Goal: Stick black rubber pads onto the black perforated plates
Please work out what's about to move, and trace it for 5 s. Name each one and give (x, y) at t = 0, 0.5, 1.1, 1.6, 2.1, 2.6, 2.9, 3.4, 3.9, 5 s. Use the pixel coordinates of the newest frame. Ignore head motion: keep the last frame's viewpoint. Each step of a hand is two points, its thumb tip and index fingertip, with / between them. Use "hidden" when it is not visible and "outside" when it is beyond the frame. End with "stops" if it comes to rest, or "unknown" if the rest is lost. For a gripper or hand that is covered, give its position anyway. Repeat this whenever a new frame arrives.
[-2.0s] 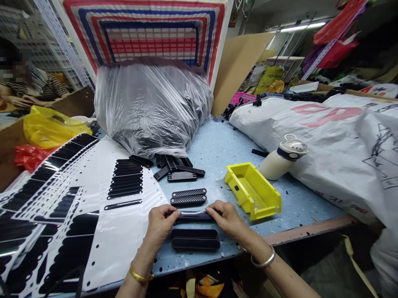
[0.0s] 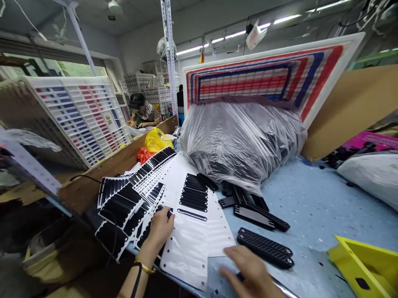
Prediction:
white backing sheet with black pads: (190, 221) (198, 227) (189, 248) (191, 257) (194, 240) (196, 231) stops
black rubber pad strip: hidden hidden (187, 237) (189, 245) (237, 222) (255, 253) (266, 254) (291, 258) (287, 268) (263, 256)
black perforated plate: (263, 251) (263, 251) (263, 251) (263, 251) (263, 251) (263, 251) (263, 251) (263, 251) (265, 262) (261, 262)
left hand: (171, 214)/(171, 210) (188, 222)/(181, 227) (181, 242)/(183, 237) (185, 243)/(186, 244) (184, 218)/(187, 220) (239, 229)/(235, 244) (243, 231)/(235, 238) (249, 239)/(238, 236) (243, 253)/(247, 251) (247, 255)/(250, 249)
right hand: (225, 266)/(220, 250) (184, 294)/(180, 277) (193, 262)/(186, 240) (187, 245)/(190, 245) (250, 210)/(245, 215) (288, 281)/(264, 272) (301, 278)/(289, 260) (294, 266)/(288, 270) (293, 276)/(290, 282) (279, 270)/(278, 278)

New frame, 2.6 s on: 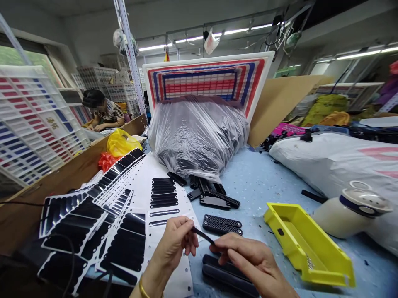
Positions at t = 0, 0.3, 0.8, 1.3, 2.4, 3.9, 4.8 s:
black rubber pad strip: (204, 236) (216, 233) (237, 229) (236, 238) (220, 234) stops
black perforated plate: (222, 228) (222, 228) (222, 228) (222, 238) stops
left hand: (196, 218)/(195, 232) (200, 218)/(196, 226) (208, 223)/(202, 223) (206, 236)/(210, 234) (210, 237)/(212, 231) (209, 226)/(210, 229) (207, 219)/(208, 228)
right hand: (227, 251)/(212, 250) (242, 243)/(235, 232) (240, 234)/(237, 239) (241, 242)/(240, 247) (233, 241)/(232, 248) stops

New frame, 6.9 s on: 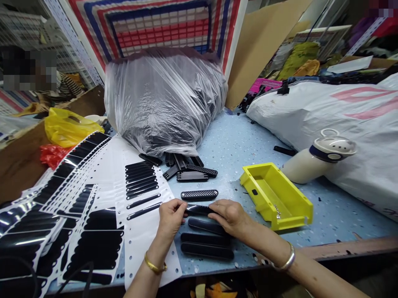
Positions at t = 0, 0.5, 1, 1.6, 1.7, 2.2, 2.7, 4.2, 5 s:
right hand: (209, 213)/(207, 213) (211, 214)/(205, 210) (212, 212)/(205, 207) (218, 215)/(215, 215) (218, 214)/(214, 216) (218, 218)/(217, 217) (216, 215)/(214, 214) (219, 215)/(212, 210) (223, 216)/(227, 219)

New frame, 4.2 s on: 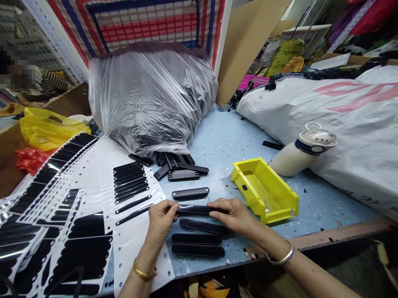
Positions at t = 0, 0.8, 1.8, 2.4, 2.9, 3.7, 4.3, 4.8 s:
yellow plastic bin: (264, 190) (264, 190) (264, 190) (264, 190) (264, 190) (264, 190) (272, 181) (273, 182)
left hand: (180, 203)/(179, 207) (180, 203)/(178, 207) (191, 210)/(197, 205) (197, 215)/(202, 215) (197, 213)/(202, 215) (187, 213)/(191, 211) (189, 214)/(192, 205) (189, 214)/(194, 203)
right hand: (210, 213)/(204, 207) (214, 213)/(218, 215) (232, 195)/(227, 195) (207, 209)/(215, 213) (210, 196)/(216, 210) (209, 190)/(217, 207) (251, 195)/(246, 190) (246, 198)/(247, 207)

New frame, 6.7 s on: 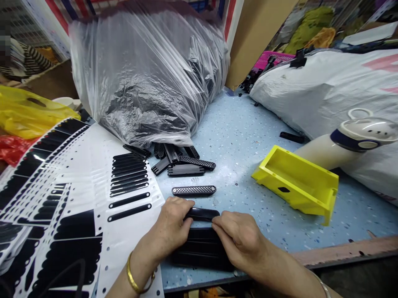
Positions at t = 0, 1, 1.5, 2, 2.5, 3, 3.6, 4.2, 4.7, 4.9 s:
thin metal pick: (213, 219) (203, 214) (215, 210) (214, 216) (210, 214) hidden hidden (208, 207) (222, 213) (220, 212)
left hand: (189, 218)/(198, 208) (192, 215)/(195, 217) (188, 218)/(194, 220) (186, 220)/(195, 223) (188, 219)/(195, 224) (187, 216)/(193, 220) (188, 216)/(193, 220) (187, 217)/(194, 219) (206, 220)/(206, 221) (204, 219)/(205, 219)
right hand: (220, 223)/(215, 237) (213, 217)/(208, 231) (221, 211)/(219, 222) (225, 216)/(220, 231) (225, 219)/(215, 230) (220, 218)/(213, 225) (219, 212)/(213, 221) (215, 210)/(217, 219) (229, 211)/(225, 217) (225, 211)/(221, 217)

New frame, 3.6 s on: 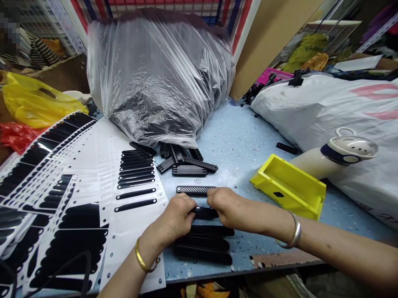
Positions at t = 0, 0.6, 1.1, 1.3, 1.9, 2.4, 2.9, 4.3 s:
black rubber pad strip: (201, 212) (202, 212) (199, 211) (198, 211) (197, 213) (201, 203) (199, 208) (180, 201)
black perforated plate: (201, 215) (202, 216) (199, 214) (198, 214) (197, 215) (201, 211) (199, 215) (176, 200)
thin metal pick: hidden (211, 206) (223, 212) (221, 211) (221, 210) (227, 214) (221, 217) (192, 213)
left hand: (191, 213)/(196, 217) (190, 215)/(197, 217) (208, 218)/(207, 220) (206, 217)/(207, 217) (204, 219)/(208, 219) (199, 217)/(204, 219) (196, 222)/(205, 228) (173, 201)/(169, 192)
right hand: (221, 210)/(216, 219) (217, 208)/(219, 217) (230, 211)/(226, 217) (227, 211)/(222, 216) (228, 211)/(224, 219) (233, 213)/(230, 224) (232, 216)/(224, 227) (207, 221)/(192, 227)

